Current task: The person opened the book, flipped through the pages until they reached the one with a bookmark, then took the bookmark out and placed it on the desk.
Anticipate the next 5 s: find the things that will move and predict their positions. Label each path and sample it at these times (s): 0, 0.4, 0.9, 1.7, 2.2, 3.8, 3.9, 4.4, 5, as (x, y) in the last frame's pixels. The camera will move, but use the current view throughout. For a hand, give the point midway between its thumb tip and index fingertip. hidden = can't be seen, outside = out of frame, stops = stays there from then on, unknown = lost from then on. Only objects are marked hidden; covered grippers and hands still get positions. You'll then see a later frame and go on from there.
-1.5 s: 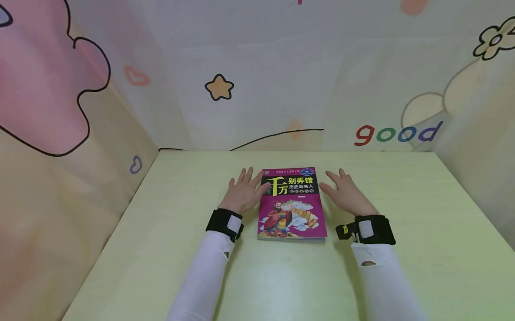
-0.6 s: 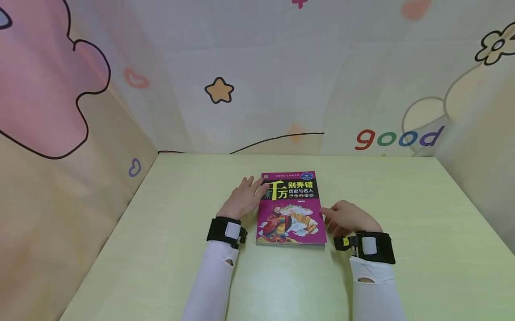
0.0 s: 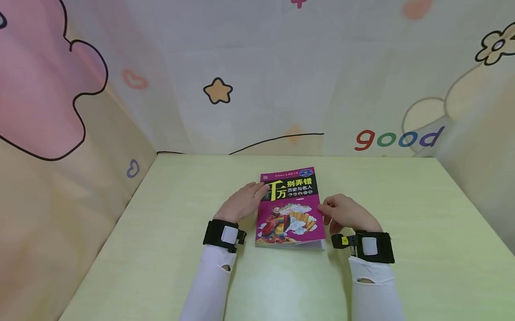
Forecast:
magenta paperback book: (290, 207) (290, 206) (288, 204) (289, 205) (289, 205) (289, 208) (289, 208) (285, 206) (279, 204)
left hand: (269, 184) (271, 184) (277, 182) (290, 183) (295, 184) (312, 188) (309, 186) (289, 178) (265, 174)
right hand: (316, 209) (316, 203) (310, 197) (305, 195) (301, 194) (293, 195) (293, 193) (295, 198) (302, 201)

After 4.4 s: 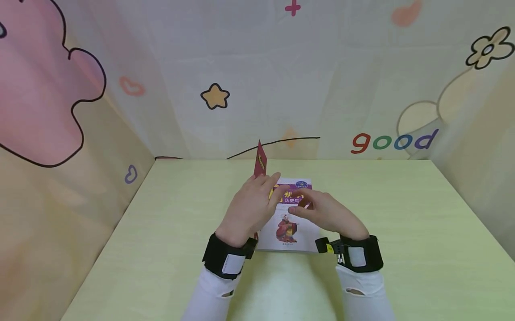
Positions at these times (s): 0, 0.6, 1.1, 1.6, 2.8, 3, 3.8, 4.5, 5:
magenta paperback book: (282, 210) (277, 207) (270, 208) (266, 209) (261, 211) stops
left hand: (285, 181) (262, 178) (245, 184) (237, 188) (242, 204) stops
right hand: (292, 201) (299, 204) (301, 204) (301, 204) (307, 204) (309, 204) (304, 208) (308, 219) (306, 224)

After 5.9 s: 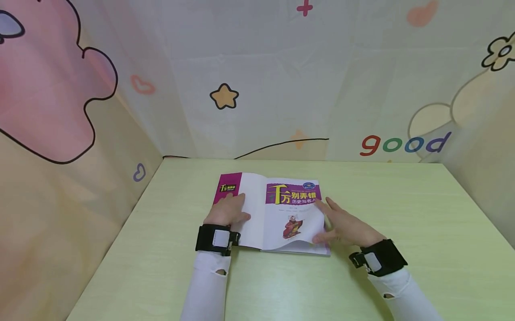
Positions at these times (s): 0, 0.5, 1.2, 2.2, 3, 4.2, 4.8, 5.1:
magenta paperback book: (267, 213) (267, 212) (268, 211) (274, 209) (281, 208) (275, 210) (269, 211) (268, 212)
left hand: (252, 205) (251, 200) (256, 188) (282, 183) (300, 200) (284, 204) (272, 198) (268, 197)
right hand: (313, 215) (310, 201) (294, 203) (281, 212) (274, 221) (290, 228) (302, 228) (309, 227)

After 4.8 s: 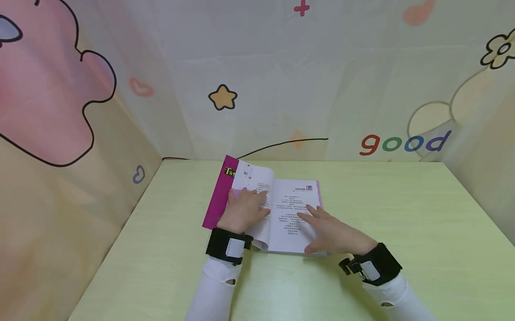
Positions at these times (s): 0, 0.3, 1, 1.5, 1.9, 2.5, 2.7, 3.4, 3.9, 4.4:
left hand: (271, 199) (268, 198) (256, 201) (252, 199) (249, 200) (250, 209) stops
right hand: (302, 228) (308, 227) (315, 226) (317, 226) (316, 227) (317, 227) (316, 227) (313, 221) (313, 209) (313, 209)

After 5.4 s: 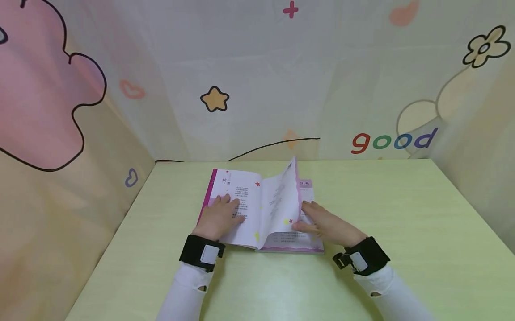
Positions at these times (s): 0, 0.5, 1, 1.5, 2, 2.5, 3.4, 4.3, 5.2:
left hand: (246, 207) (246, 206) (252, 199) (258, 185) (263, 188) (260, 195) (265, 211) (267, 212) (270, 211)
right hand: (292, 214) (282, 207) (272, 199) (266, 202) (261, 203) (260, 205) (262, 205) (272, 202) (293, 213)

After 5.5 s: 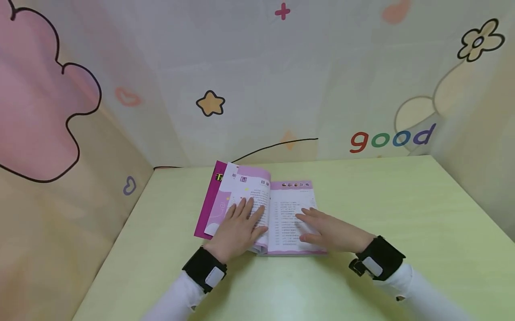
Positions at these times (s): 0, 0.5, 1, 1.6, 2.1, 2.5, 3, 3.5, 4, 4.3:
right hand: (300, 223) (304, 224) (308, 221) (313, 230) (315, 229) (314, 228) stops

